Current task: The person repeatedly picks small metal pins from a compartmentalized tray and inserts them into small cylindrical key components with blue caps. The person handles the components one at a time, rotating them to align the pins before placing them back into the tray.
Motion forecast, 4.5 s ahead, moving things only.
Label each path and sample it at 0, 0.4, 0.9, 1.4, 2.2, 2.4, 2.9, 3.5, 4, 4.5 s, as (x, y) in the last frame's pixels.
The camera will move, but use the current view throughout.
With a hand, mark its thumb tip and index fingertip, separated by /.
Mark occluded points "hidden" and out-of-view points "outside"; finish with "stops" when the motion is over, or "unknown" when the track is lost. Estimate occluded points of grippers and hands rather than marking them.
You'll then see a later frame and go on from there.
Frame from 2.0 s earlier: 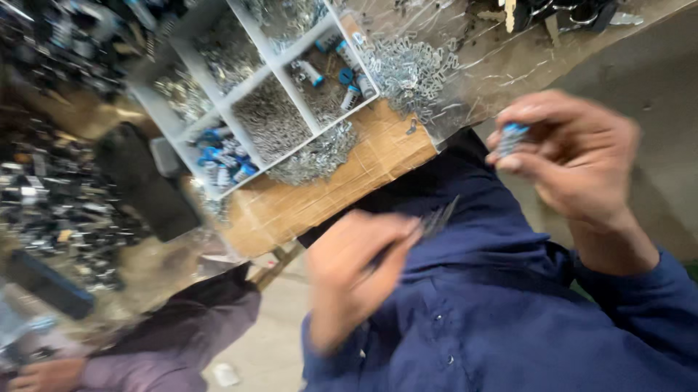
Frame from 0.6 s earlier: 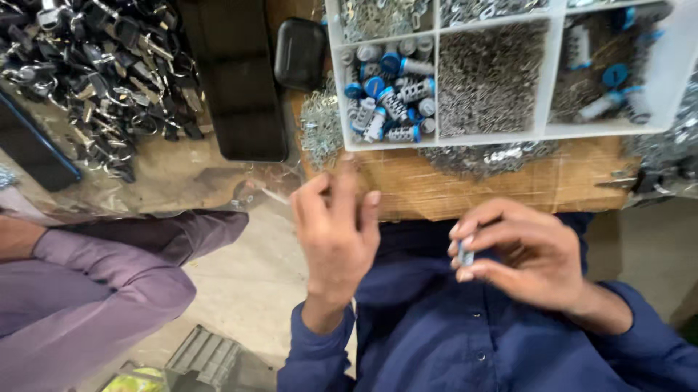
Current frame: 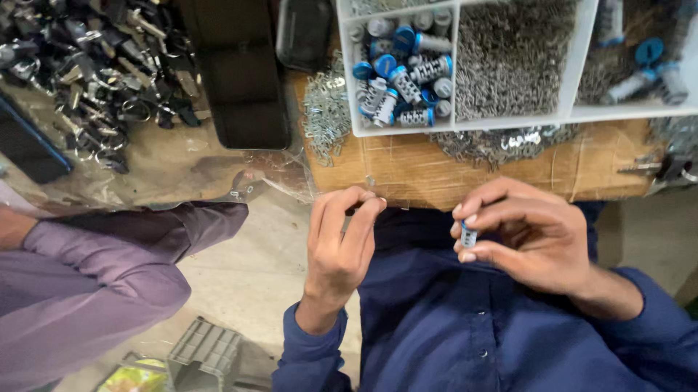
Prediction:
grey lock cylinder with blue cap: (468, 233) (482, 227) (464, 237) (466, 240) (491, 236) (474, 246) (437, 247) (445, 249) (484, 246) (535, 235)
left hand: (373, 204)/(378, 196) (453, 235)/(455, 237) (454, 232)/(458, 231) (394, 208)/(387, 198) (487, 232)/(499, 229) (469, 243)/(473, 237) (429, 246)/(424, 247) (417, 226)/(416, 216) (404, 197)/(377, 158) (483, 231)/(493, 228)
right hand: (469, 247)/(468, 226) (481, 245)/(485, 215) (465, 253)/(466, 221) (468, 252)/(464, 224) (494, 251)/(498, 222) (476, 259)/(476, 231) (445, 260)/(440, 235) (455, 261)/(446, 235) (489, 259)/(488, 233) (532, 249)/(542, 216)

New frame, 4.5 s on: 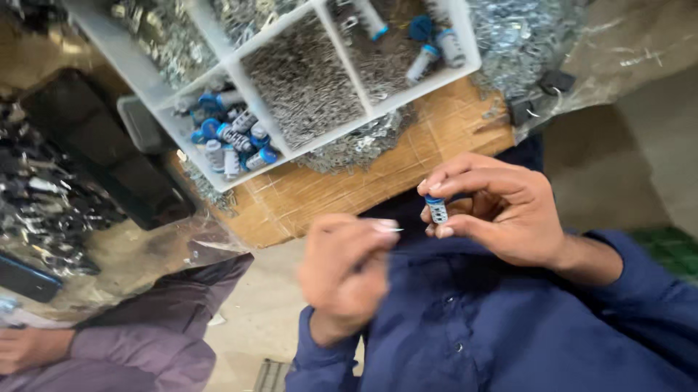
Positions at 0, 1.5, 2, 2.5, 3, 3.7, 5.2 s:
grey lock cylinder with blue cap: (437, 210) (470, 207) (416, 239) (441, 221) (427, 218) (423, 232) (416, 222)
left hand: (384, 228)/(379, 229) (443, 234)/(444, 230) (397, 239)/(387, 233) (359, 211)/(353, 195) (367, 245)/(359, 243) (399, 233)/(387, 225) (410, 232)/(397, 232)
right hand: (444, 222)/(433, 191) (477, 218)/(471, 189) (427, 254)/(414, 228) (446, 233)/(439, 207) (436, 232)/(425, 201) (434, 241)/(421, 217) (423, 236)/(418, 209)

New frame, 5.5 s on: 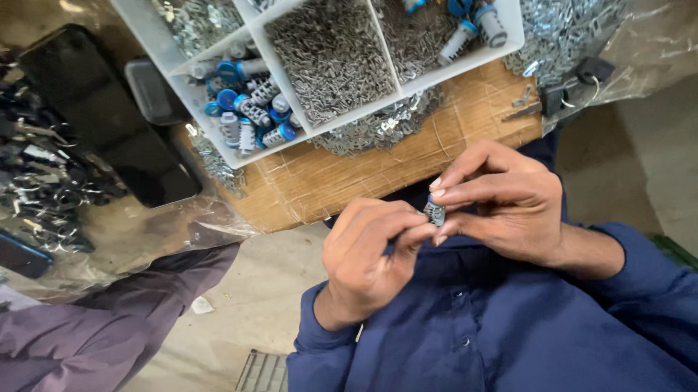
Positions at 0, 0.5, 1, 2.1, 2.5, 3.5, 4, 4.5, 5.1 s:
grey lock cylinder with blue cap: (435, 211) (451, 206) (477, 211) (528, 195) (606, 155) (545, 169) (452, 192) (507, 190) (413, 171)
black-headed keys on a ring: (569, 90) (569, 90) (569, 90) (569, 90) (569, 90) (569, 90) (569, 90) (569, 90) (302, 220)
left hand: (428, 221)/(415, 220) (357, 183)/(352, 177) (405, 191)/(406, 170) (472, 160)/(477, 148) (467, 199)/(474, 182) (442, 139)/(437, 121) (440, 208)/(438, 211) (486, 190)/(492, 156) (358, 191)/(324, 186)
right hand: (441, 227)/(441, 197) (456, 221)/(452, 192) (480, 232)/(483, 198) (524, 212)/(536, 178) (583, 178)/(620, 138) (535, 185)/(561, 148) (455, 211)/(454, 176) (515, 211)/(510, 175) (434, 171)/(421, 152)

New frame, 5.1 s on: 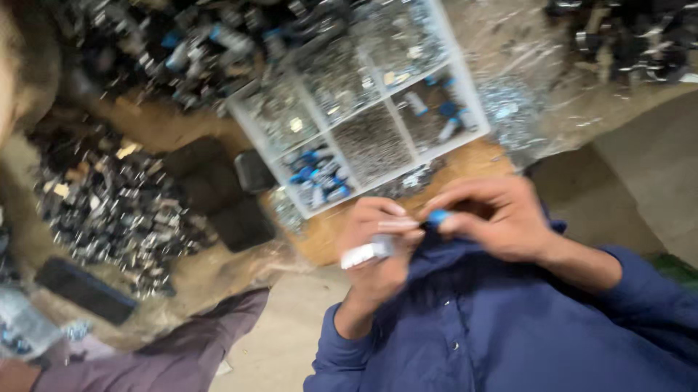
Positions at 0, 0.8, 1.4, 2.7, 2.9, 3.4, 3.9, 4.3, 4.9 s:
grey lock cylinder with blue cap: (438, 219) (453, 262) hidden hidden hidden hidden hidden hidden hidden
black-headed keys on a ring: (369, 253) (428, 291) hidden hidden hidden hidden hidden hidden hidden
grey lock cylinder with blue cap: hidden hidden (416, 129) (413, 150) (410, 155) (410, 147) (407, 157) (405, 158) (411, 146)
left hand: (408, 231)/(388, 227) (449, 311)/(456, 314) (390, 169)/(376, 171) (392, 162)/(386, 156) (398, 157)/(391, 152) (387, 154)/(382, 141) (399, 165)/(391, 159) (399, 165)/(389, 162) (389, 154)/(381, 149)
right hand: (454, 219)/(444, 206) (451, 252)/(433, 226) (435, 134)/(417, 117) (418, 164)/(410, 134) (415, 164)/(414, 137) (418, 158)/(414, 129) (412, 165)/(412, 142) (418, 164)/(411, 149) (417, 159)/(412, 131)

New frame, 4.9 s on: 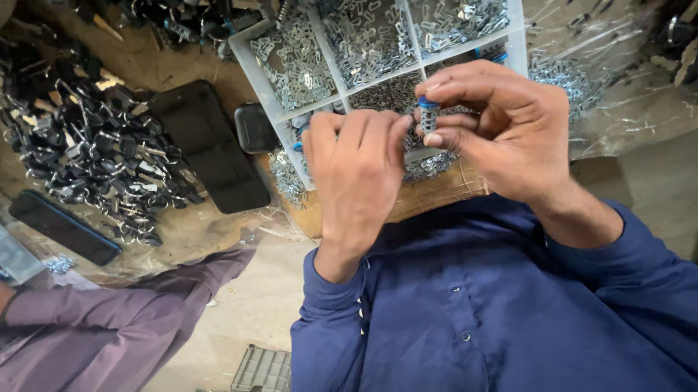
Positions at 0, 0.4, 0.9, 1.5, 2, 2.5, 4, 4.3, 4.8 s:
grey lock cylinder with blue cap: (428, 115) (422, 126) (419, 128) (420, 128) (419, 133) (423, 127) stops
left hand: (401, 122)/(392, 115) (412, 131)/(402, 127) (412, 134)/(403, 130) (414, 139)/(404, 131) (411, 144)/(402, 135) (401, 145)/(391, 143) (408, 136)/(382, 148) (404, 140)/(374, 149) (398, 143)/(372, 148)
right hand: (433, 131)/(432, 97) (429, 135)/(431, 113) (426, 138)/(428, 115) (426, 138)/(428, 116) (429, 144)/(427, 122) (428, 135)/(428, 112) (425, 138)/(429, 117) (424, 137)/(428, 121) (422, 138)/(425, 115)

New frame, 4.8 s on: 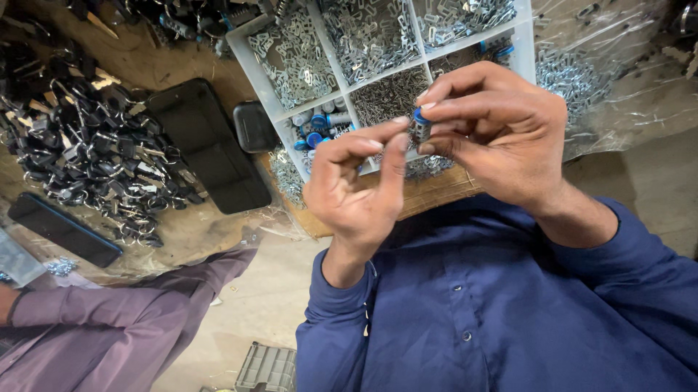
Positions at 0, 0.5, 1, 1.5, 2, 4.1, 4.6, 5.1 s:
grey lock cylinder with blue cap: (421, 124) (421, 131) (421, 141) (433, 112) (425, 126) (597, 222) (616, 190) (634, 115)
black-headed keys on a ring: hidden hidden hidden hidden hidden hidden (520, 249) (591, 143)
left hand: (399, 141)/(372, 147) (406, 148)/(372, 155) (410, 154)/(380, 161) (403, 118)/(396, 113) (414, 134)/(404, 130) unknown
right hand: (423, 136)/(427, 111) (424, 149)/(425, 126) (425, 153)/(430, 138) (440, 120)/(445, 93) (428, 130)/(441, 118) (593, 238)/(615, 217) (606, 201)/(634, 181) (608, 131)/(652, 104)

